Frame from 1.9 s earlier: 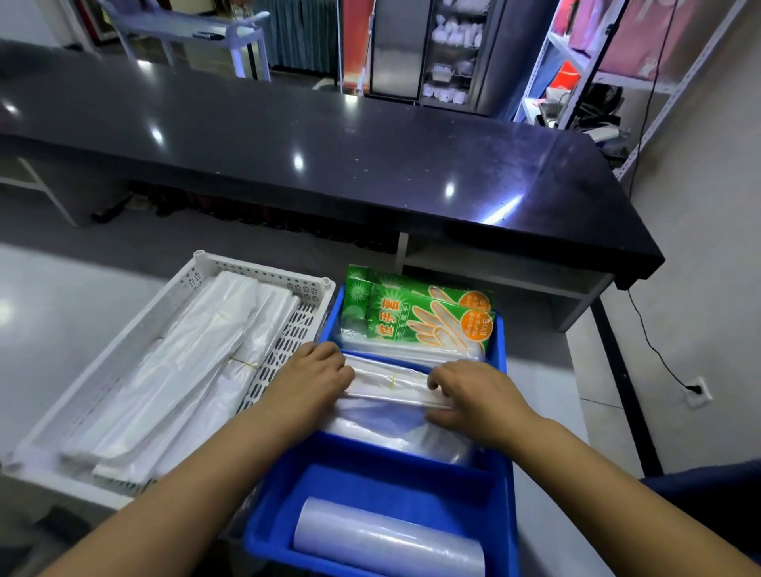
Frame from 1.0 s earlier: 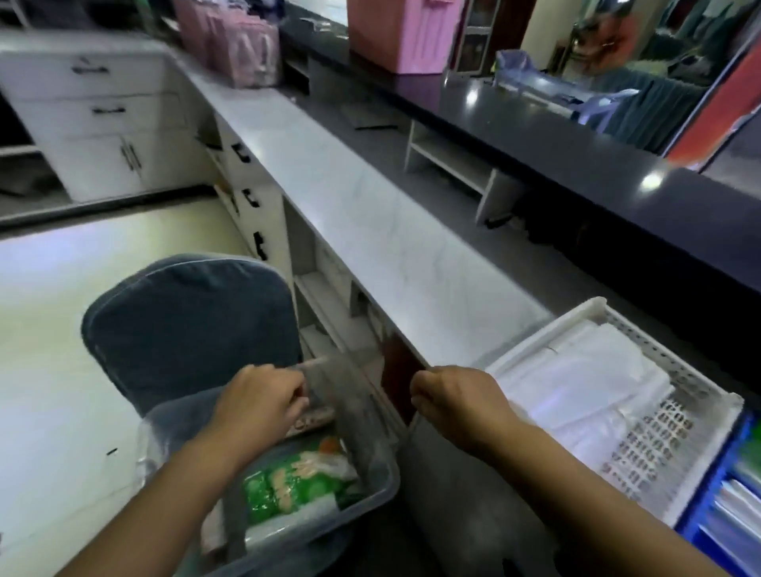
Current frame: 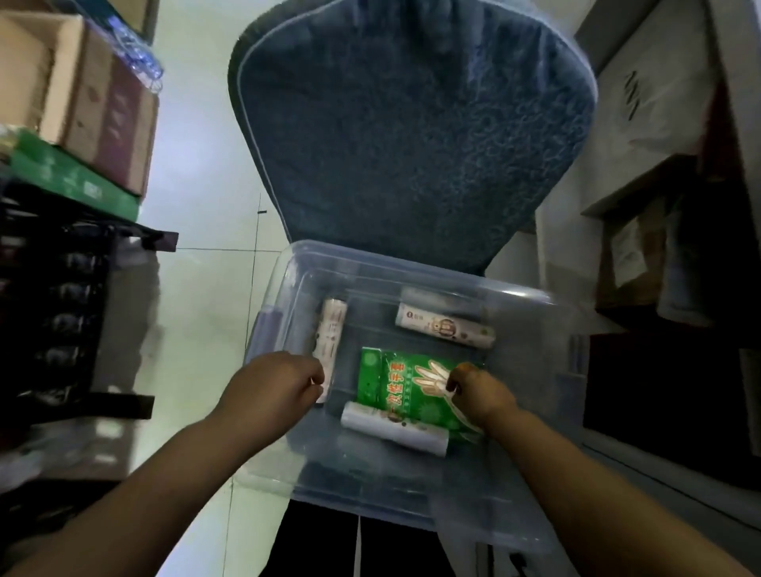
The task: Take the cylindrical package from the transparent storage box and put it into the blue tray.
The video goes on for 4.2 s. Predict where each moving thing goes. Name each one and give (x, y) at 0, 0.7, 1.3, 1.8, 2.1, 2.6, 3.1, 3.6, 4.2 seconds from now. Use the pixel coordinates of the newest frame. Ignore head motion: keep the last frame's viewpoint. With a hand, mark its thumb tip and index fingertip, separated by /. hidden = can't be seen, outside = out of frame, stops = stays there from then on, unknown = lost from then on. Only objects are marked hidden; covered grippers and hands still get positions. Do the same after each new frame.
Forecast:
white roll with printed label: (445, 326) (445, 326) (419, 337) (309, 320) (210, 303) (201, 326) (346, 309) outside hidden
white roll with printed label: (327, 347) (327, 347) (327, 347) (327, 347) (327, 347) (359, 346) (488, 383) outside outside
left hand: (322, 380)/(326, 377) (328, 378)/(332, 373) (329, 376)/(332, 371) (294, 321)/(289, 312) (185, 294)/(187, 291) (169, 310)/(166, 309) (335, 305)/(323, 289) outside unknown
right hand: (456, 391)/(448, 383) (444, 372)/(445, 360) (422, 356)/(432, 333) (315, 333)/(311, 308) (330, 354)/(336, 347) (336, 352)/(342, 349) (502, 431)/(500, 410) unknown

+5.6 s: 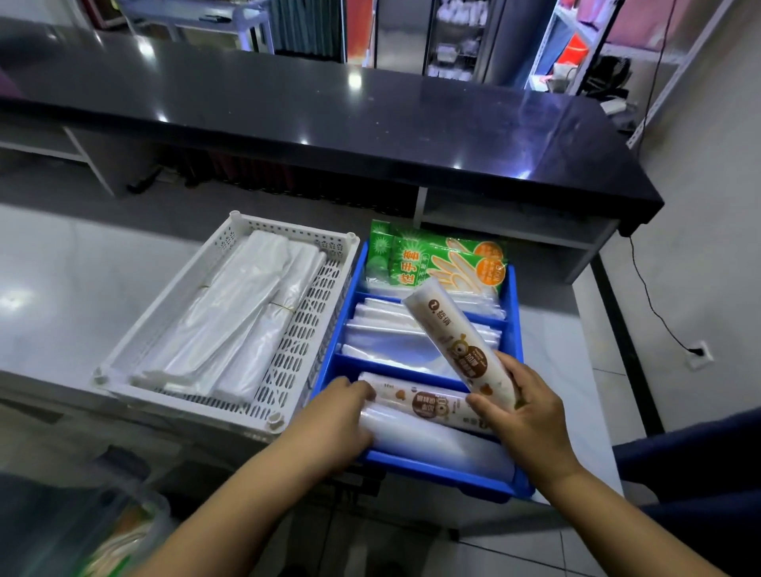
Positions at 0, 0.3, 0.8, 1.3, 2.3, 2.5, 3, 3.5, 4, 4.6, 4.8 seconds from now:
transparent storage box: (89, 523) (89, 523) (89, 523) (89, 523) (89, 523) (89, 523) (89, 523) (89, 523) outside outside outside
white roll with printed label: (461, 347) (464, 345) (441, 391) (407, 436) (400, 440) (400, 440) hidden hidden hidden hidden hidden
plain translucent plastic roll: (434, 443) (433, 443) (283, 342) (303, 342) (419, 403) stops
green disposable glove pack: (119, 541) (119, 541) (119, 541) (119, 541) (119, 541) (119, 541) (119, 541) (119, 541) (92, 576) (7, 558) outside
left hand: (367, 422)/(373, 381) (371, 435)/(390, 385) (227, 288)/(220, 280) (244, 296)/(234, 290) (246, 359)/(251, 358) (146, 390)/(151, 394) outside outside outside/(51, 572) outside/(2, 560) outside
right hand: (466, 401)/(484, 353) (471, 401)/(486, 354) (467, 438)/(472, 400) (443, 456)/(452, 420) (429, 434)/(433, 376) (362, 408)/(358, 349) outside outside (60, 521)/(53, 522) (62, 525)/(50, 524) (53, 527)/(43, 525)

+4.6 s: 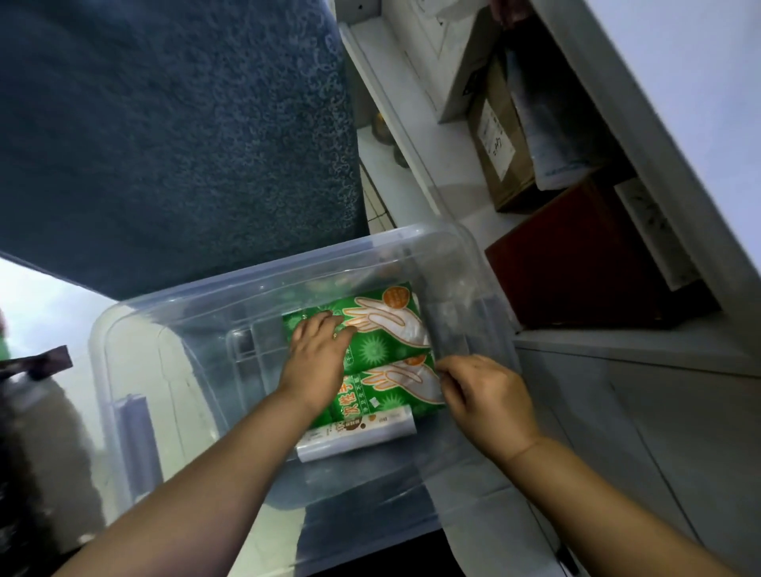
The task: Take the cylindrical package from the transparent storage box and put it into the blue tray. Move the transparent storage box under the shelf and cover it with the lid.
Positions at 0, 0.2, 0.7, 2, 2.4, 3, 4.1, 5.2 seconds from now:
transparent storage box: (309, 399) (311, 402) (302, 416) outside outside hidden outside outside
green disposable glove pack: (357, 330) (360, 333) (323, 334) outside outside hidden outside outside
left hand: (323, 358)/(350, 323) (298, 341)/(323, 311) (240, 284)/(245, 271) outside outside unknown
right hand: (445, 385)/(436, 372) (448, 390)/(440, 378) (433, 488)/(431, 471) outside unknown

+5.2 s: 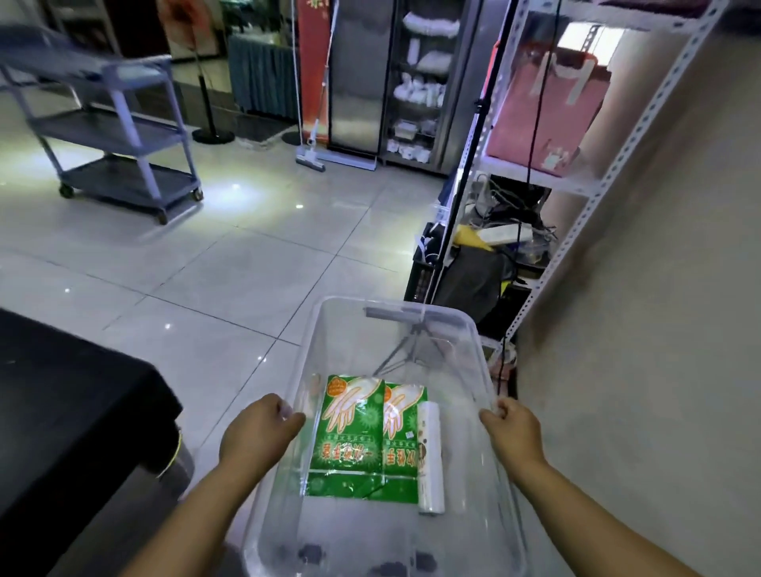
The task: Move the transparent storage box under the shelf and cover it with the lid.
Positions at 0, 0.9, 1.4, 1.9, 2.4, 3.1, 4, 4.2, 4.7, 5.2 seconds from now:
transparent storage box: (390, 446) (298, 235) (292, 187) (321, 149) (353, 150) (384, 196) (387, 228) stops
green disposable glove pack: (347, 435) (271, 230) (271, 179) (305, 141) (344, 141) (382, 184) (395, 190) stops
left hand: (299, 406)/(287, 414) (236, 219)/(231, 223) (248, 161)/(243, 163) (287, 130)/(284, 129) (335, 131)/(332, 132) (366, 184)/(364, 184) (369, 216)/(368, 217) (386, 207)/(387, 210) (410, 192)/(415, 193) (406, 192)/(409, 194)
right hand: (482, 406)/(489, 413) (348, 214)/(350, 216) (338, 175)/(341, 176) (357, 147)/(359, 148) (384, 151)/(390, 155) (407, 203)/(412, 207) (406, 228)/(412, 229) (411, 214)/(415, 214) (435, 206)/(439, 210) (433, 200)/(429, 205)

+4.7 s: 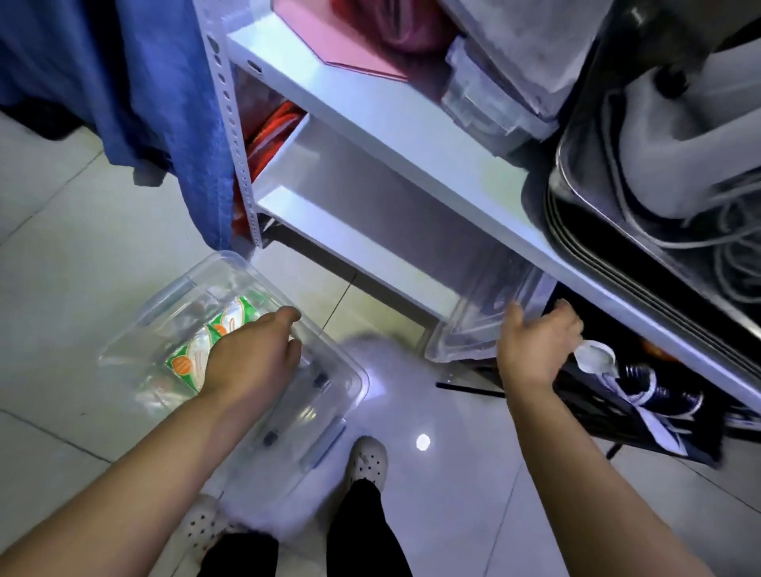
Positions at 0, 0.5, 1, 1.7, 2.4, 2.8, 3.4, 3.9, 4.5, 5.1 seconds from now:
transparent storage box: (238, 381) (238, 381) (238, 381) (238, 381) (238, 381) (257, 371) (265, 366) (265, 366) (265, 366) (260, 379)
transparent box lid: (490, 312) (480, 317) (309, 313) (245, 351) (244, 350) (268, 345) (271, 347) (287, 354) (286, 357) (270, 373)
green disposable glove pack: (194, 359) (194, 359) (194, 359) (194, 359) (194, 359) (225, 401) (240, 375) (240, 375) (240, 375) (238, 382)
left hand: (294, 335)/(297, 310) (279, 349)/(286, 333) (191, 363)/(193, 352) (170, 422)/(158, 429) (179, 431)/(178, 447) (226, 428)/(223, 438) (223, 429)/(213, 396) (176, 335)/(137, 329) (161, 338)/(139, 321) (214, 432)/(205, 436)
right hand: (516, 307)/(550, 306) (495, 300)/(493, 319) (277, 450)/(302, 438) (306, 454)/(318, 439) (303, 442)/(318, 449) (341, 414)/(349, 415) (357, 413)/(363, 413) (257, 384)/(274, 349) (285, 362)/(296, 337) (352, 344)/(369, 337)

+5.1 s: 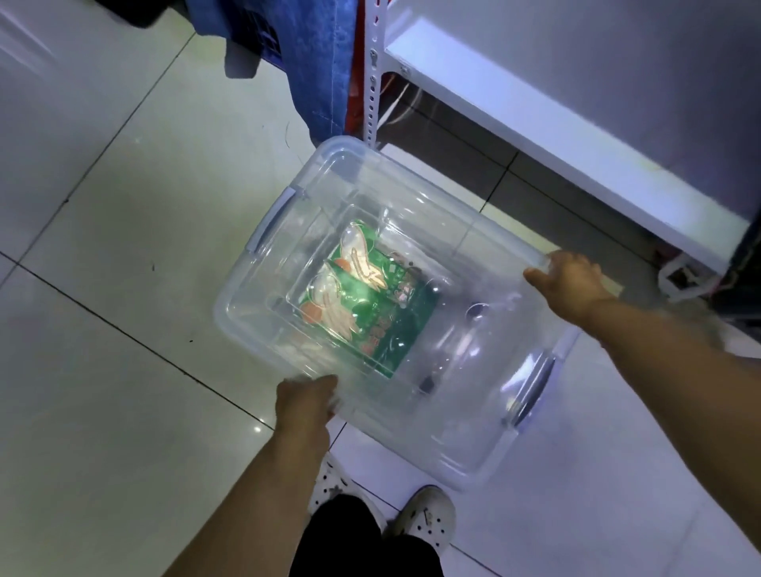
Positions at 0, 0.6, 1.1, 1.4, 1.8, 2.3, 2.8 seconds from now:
transparent storage box: (398, 312) (662, 328) outside (745, 0) outside outside outside
transparent box lid: (398, 309) (638, 306) outside outside outside outside outside
green disposable glove pack: (354, 319) (409, 264) (551, 89) (558, 16) outside outside outside
left hand: (339, 379)/(329, 383) (351, 336)/(322, 331) outside outside outside outside outside
right hand: (529, 272)/(550, 264) outside outside outside outside outside outside

